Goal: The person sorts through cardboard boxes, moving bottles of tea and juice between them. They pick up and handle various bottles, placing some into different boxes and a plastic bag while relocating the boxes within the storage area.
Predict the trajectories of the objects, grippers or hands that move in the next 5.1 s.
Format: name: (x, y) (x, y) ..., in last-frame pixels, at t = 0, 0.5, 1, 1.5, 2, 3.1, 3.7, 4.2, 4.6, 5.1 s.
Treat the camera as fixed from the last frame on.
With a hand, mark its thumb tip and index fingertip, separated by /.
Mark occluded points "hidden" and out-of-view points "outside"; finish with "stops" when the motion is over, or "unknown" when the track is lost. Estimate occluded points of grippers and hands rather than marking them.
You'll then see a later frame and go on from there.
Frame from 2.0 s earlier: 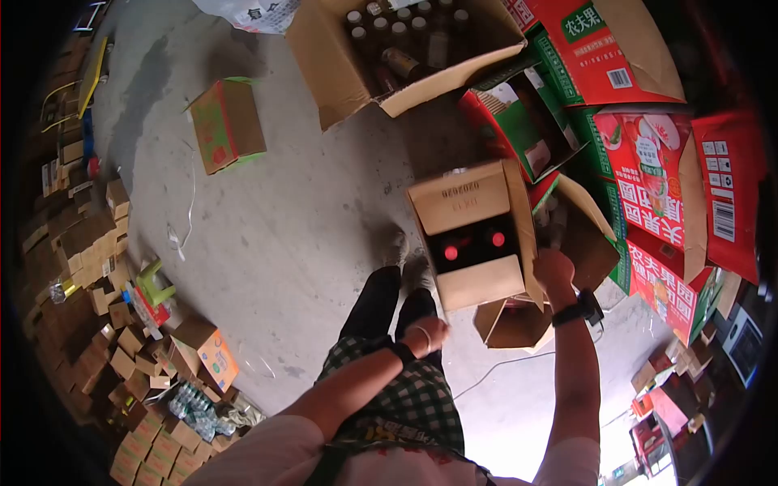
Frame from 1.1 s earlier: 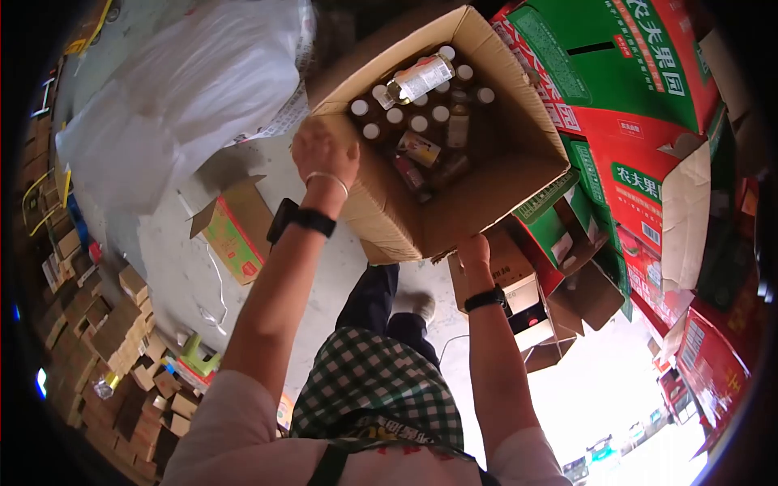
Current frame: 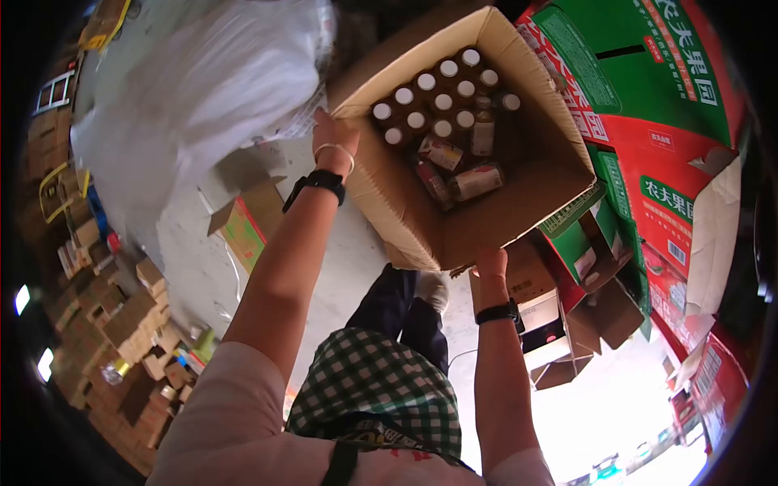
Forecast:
large brown cardboard box: (462, 146) (459, 176) (389, 281) (325, 354) (310, 396) (305, 417) (322, 414) stops
pale tea bottle with white and red label: (477, 182) (477, 182) (477, 182) (477, 182) (477, 182) (477, 182) (338, 401) (324, 420) (280, 430) hidden
pair of green-label tea bottles: hidden hidden hidden hidden hidden hidden hidden (301, 396) (304, 426) (304, 442)
tea bottle with pink and yellow label: (440, 152) (440, 152) (440, 152) (440, 152) (440, 152) (440, 152) (440, 152) (440, 152) (440, 152) (338, 399)
left hand: (357, 126)/(327, 117) (363, 254)/(367, 256) (355, 360)/(358, 356) (332, 405)/(336, 402) (313, 426)/(316, 425) (322, 433)/(321, 432) (328, 397)/(340, 402) (323, 421)/(323, 418) (322, 425)/(326, 423) (335, 398)/(345, 400)
right hand: (466, 255)/(475, 252) (494, 285)/(496, 271) (431, 335)/(437, 323) (347, 393)/(349, 381) (333, 427)/(335, 422) (284, 413)/(288, 415) (300, 422)/(301, 421) (298, 396)/(300, 395) (296, 430)/(296, 428) (304, 454)/(303, 448)

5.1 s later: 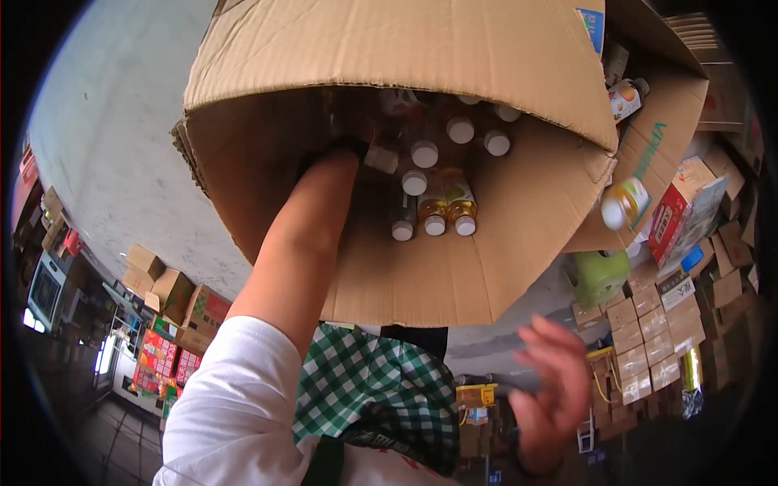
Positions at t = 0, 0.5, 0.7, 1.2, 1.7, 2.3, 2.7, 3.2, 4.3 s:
large brown cardboard box: (401, 170) (401, 170) (401, 170) (401, 170) (401, 170) (401, 170) (401, 170) (401, 170) (475, 172)
tea bottle with pink and yellow label: (395, 103) (615, 274) (677, 247) hidden hidden hidden hidden hidden hidden
pair of green-label tea bottles: (479, 134) (501, 141) (473, 166) (627, 247) (618, 213) hidden hidden hidden hidden
yellow tea bottle with white and green label: hidden hidden hidden hidden (500, 125) (579, 250) (661, 132) hidden hidden
pair of green-label tea bottles: (447, 207) (447, 207) (447, 207) hidden hidden (510, 303) (670, 345) hidden hidden
tea bottle with white label: (382, 156) (382, 156) (382, 156) (382, 156) (382, 156) (392, 155) (399, 155) (393, 164) hidden
left hand: (399, 114)/(377, 79) (586, 372)/(593, 271) (612, 307)/(611, 232) (534, 112)/(515, 85) (498, 151)/(489, 125) (497, 320)/(514, 306) (401, 158)/(387, 153) (399, 152)/(402, 150) (383, 149)/(380, 136)
right hand: (501, 402)/(531, 351) (476, 144)/(504, 136) (481, 213)/(509, 196) (588, 390)/(617, 368) (449, 229)/(483, 217) (498, 337)/(519, 314) (620, 404)/(653, 382) (473, 138)/(499, 132) (457, 257)/(448, 256)

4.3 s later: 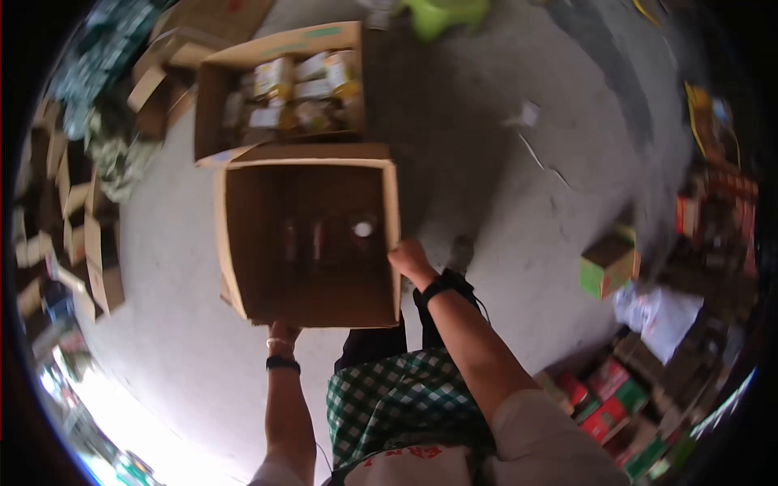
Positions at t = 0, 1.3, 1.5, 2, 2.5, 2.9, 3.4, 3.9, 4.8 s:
large brown cardboard box: (310, 237) (615, 354) (610, 363) stops
flat folded cardboard sheet: hidden (632, 426) (632, 426) (632, 426) (635, 424) (642, 404) (651, 396) (633, 409) (633, 408)
left hand: (282, 310)/(283, 306) (628, 338)/(625, 334) (633, 328)/(628, 323) (632, 323)/(629, 319) (639, 394)/(636, 389) (657, 388)/(652, 385) (669, 385)/(663, 383) (648, 393)/(642, 393) (670, 480)/(668, 475)
right hand: (393, 250)/(397, 255) (589, 383)/(588, 380) (602, 365)/(600, 363) (608, 399)/(606, 397) (622, 427)/(617, 431) (639, 408)/(635, 406) (609, 421)/(608, 420) (612, 424)/(611, 423) (579, 425)/(576, 423)

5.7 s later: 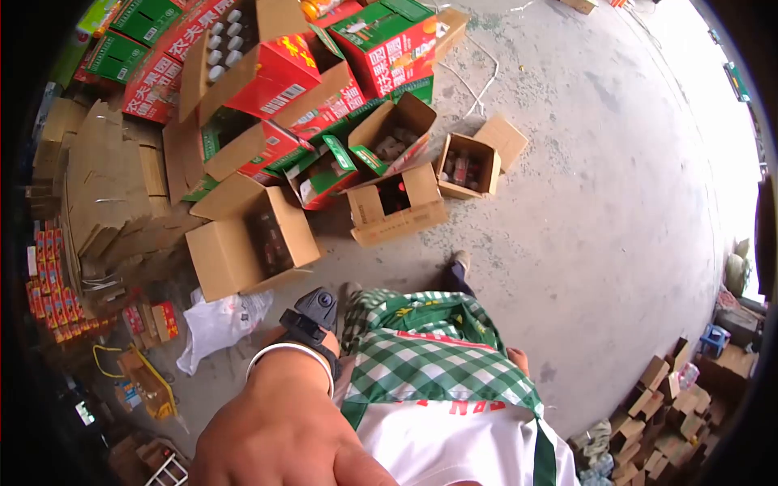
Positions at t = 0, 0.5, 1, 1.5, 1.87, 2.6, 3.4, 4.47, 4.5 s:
left hand: outside (695, 388)/(589, 392) outside/(320, 41) (366, 1)/(392, 18) outside (473, 1)/(471, 8) outside outside outside
right hand: (508, 349)/(505, 348) (570, 244)/(565, 244) (561, 233)/(557, 235) (582, 140)/(579, 144) (612, 101)/(610, 104) (564, 32)/(562, 36) outside/(530, 3) (409, 5)/(411, 9) (412, 3)/(415, 7)

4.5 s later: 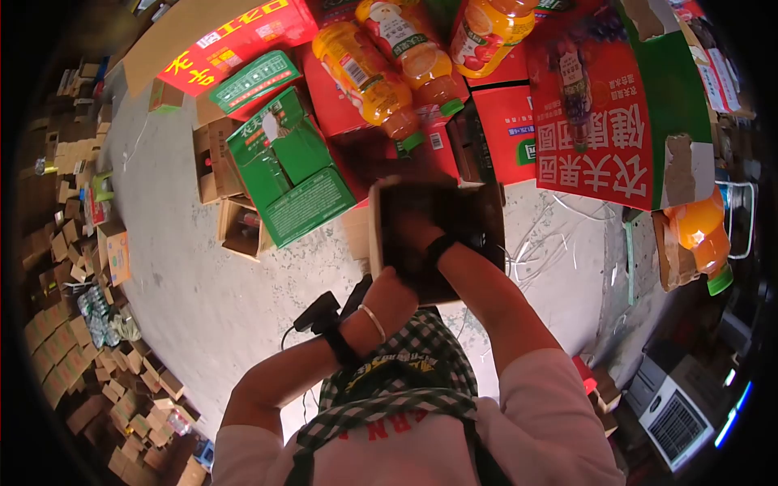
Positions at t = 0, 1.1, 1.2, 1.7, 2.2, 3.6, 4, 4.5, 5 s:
small torn cardboard box: (435, 241) (296, 345) (274, 366) (238, 403) (197, 371) (99, 336) (78, 291) (74, 254) (73, 234)
tea bottle with white and red label: hidden outside outside outside (129, 391) (77, 281) hidden hidden hidden
left hand: (405, 302)/(401, 304) (331, 407)/(335, 396) (312, 419)/(313, 409) (268, 436)/(267, 433) (214, 408)/(214, 403) (95, 339)/(96, 343) (64, 317)/(65, 321) (74, 282)/(77, 279) (67, 268)/(69, 263)
right hand: (391, 227)/(392, 230) outside outside outside (104, 377)/(114, 376) (75, 275)/(82, 274) (80, 269)/(86, 272) (61, 250)/(65, 246) (68, 236)/(70, 230)

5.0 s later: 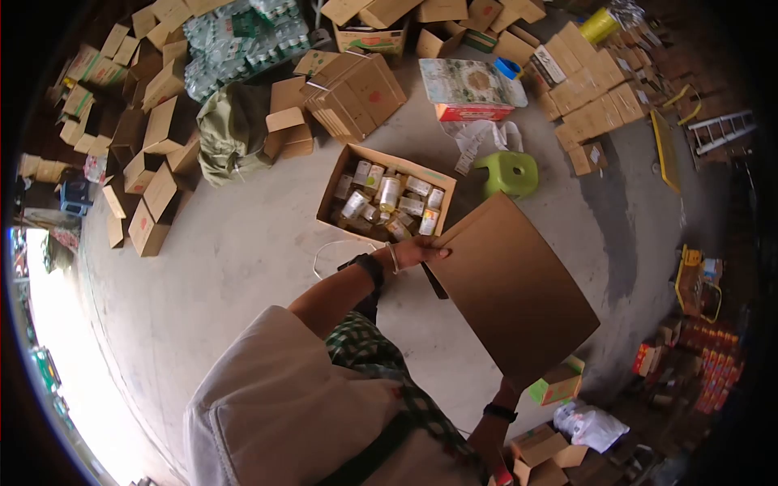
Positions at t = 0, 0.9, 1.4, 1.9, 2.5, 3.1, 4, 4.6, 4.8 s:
small torn cardboard box: (513, 286) outside outside outside outside outside outside hidden hidden
left hand: (448, 254)/(454, 252) outside outside outside outside outside outside outside outside
right hand: (523, 357)/(529, 345) (333, 485)/(335, 481) outside outside outside outside outside outside outside

